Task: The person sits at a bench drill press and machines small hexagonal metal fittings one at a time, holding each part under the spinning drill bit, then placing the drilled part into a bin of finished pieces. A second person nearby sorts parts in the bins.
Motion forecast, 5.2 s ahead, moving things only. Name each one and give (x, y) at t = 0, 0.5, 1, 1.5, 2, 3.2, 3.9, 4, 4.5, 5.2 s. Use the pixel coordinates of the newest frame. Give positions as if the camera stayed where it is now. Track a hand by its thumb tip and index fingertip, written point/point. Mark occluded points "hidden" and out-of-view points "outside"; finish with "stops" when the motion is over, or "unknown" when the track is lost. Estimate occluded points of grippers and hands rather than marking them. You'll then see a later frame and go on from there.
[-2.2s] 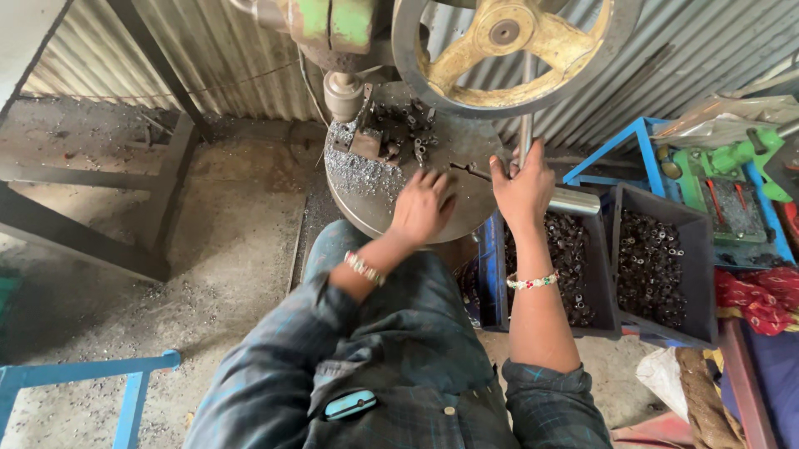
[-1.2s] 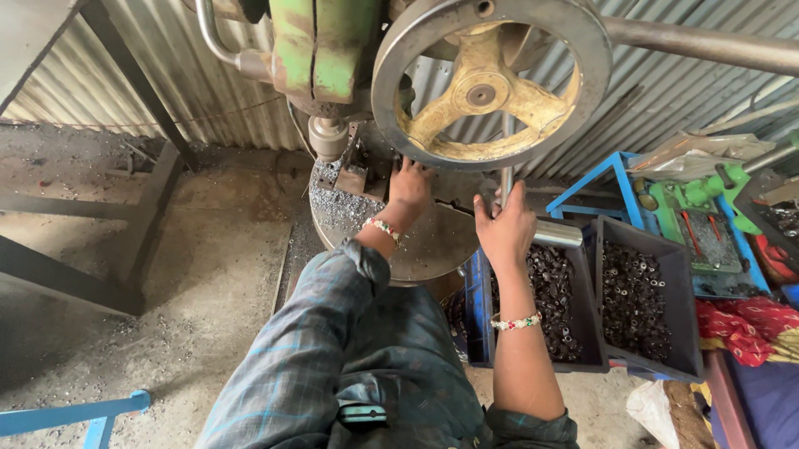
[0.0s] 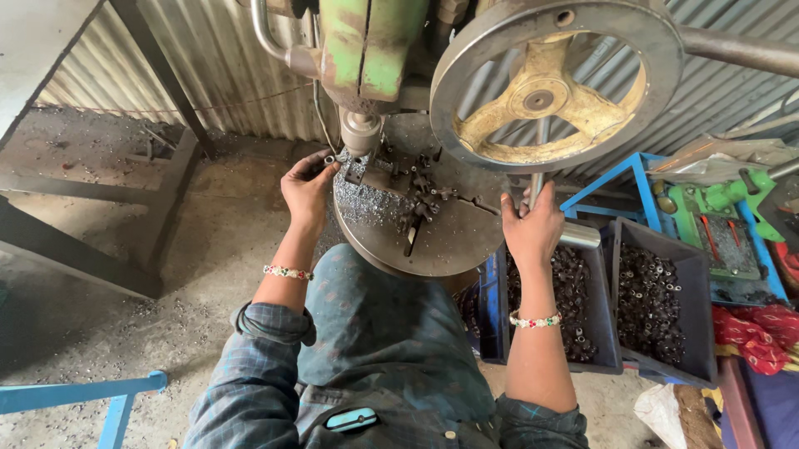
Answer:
steel drill press feed lever: (538, 181) (538, 184) (529, 165) (520, 150) (531, 151) (545, 132) (534, 147) stops
handful of small hexagonal metal fittings: (325, 163) (336, 156) (330, 152) (331, 156) (320, 155) (334, 147) (348, 214) (388, 222) (369, 223) (329, 159)
left hand: (337, 165)/(330, 151) (341, 153)/(345, 144) (338, 153)/(339, 151) (324, 147)/(329, 146) (327, 136)/(320, 159) (349, 139)/(348, 148) (374, 206)/(366, 209) (409, 227)/(384, 221) (371, 205)/(376, 202) (329, 157)/(331, 150)
right hand: (503, 196)/(528, 196) (503, 196)/(529, 196) (490, 132)/(521, 114) (490, 146)/(521, 129) (489, 192)/(526, 175) (502, 117)/(538, 99) (493, 190)/(526, 174) (494, 189)/(529, 171) (494, 188)/(525, 177) (495, 187)/(529, 167)

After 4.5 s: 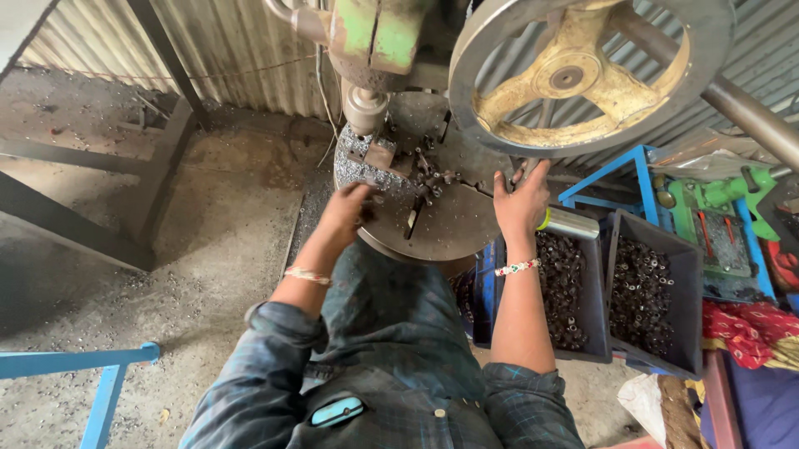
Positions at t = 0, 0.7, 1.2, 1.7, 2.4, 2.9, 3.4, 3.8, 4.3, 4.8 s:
steel drill press feed lever: (543, 125) (543, 129) (544, 130) (537, 144) (553, 122) (545, 127) (544, 127) (543, 132) (544, 139) (543, 146)
handful of small hexagonal metal fittings: (370, 205) (331, 136) (333, 129) (339, 149) (337, 156) (316, 136) (330, 140) (323, 134) (327, 142) (339, 147)
left hand: (372, 186)/(377, 183) (331, 134)/(333, 127) (336, 126)/(341, 123) (344, 123)/(343, 130) (343, 132)/(346, 136) (321, 119)/(316, 131) (342, 129)/(333, 138) (331, 119)/(324, 132) (334, 121)/(323, 132) (346, 120)/(340, 129)
right hand: (499, 174)/(531, 165) (499, 173)/(535, 154) (497, 173)/(530, 161) (498, 170)/(531, 151) (510, 93)/(549, 73) (494, 178)/(531, 166) (493, 179)/(535, 162) (494, 179)/(529, 166) (496, 179)/(527, 173) (497, 179)/(523, 177)

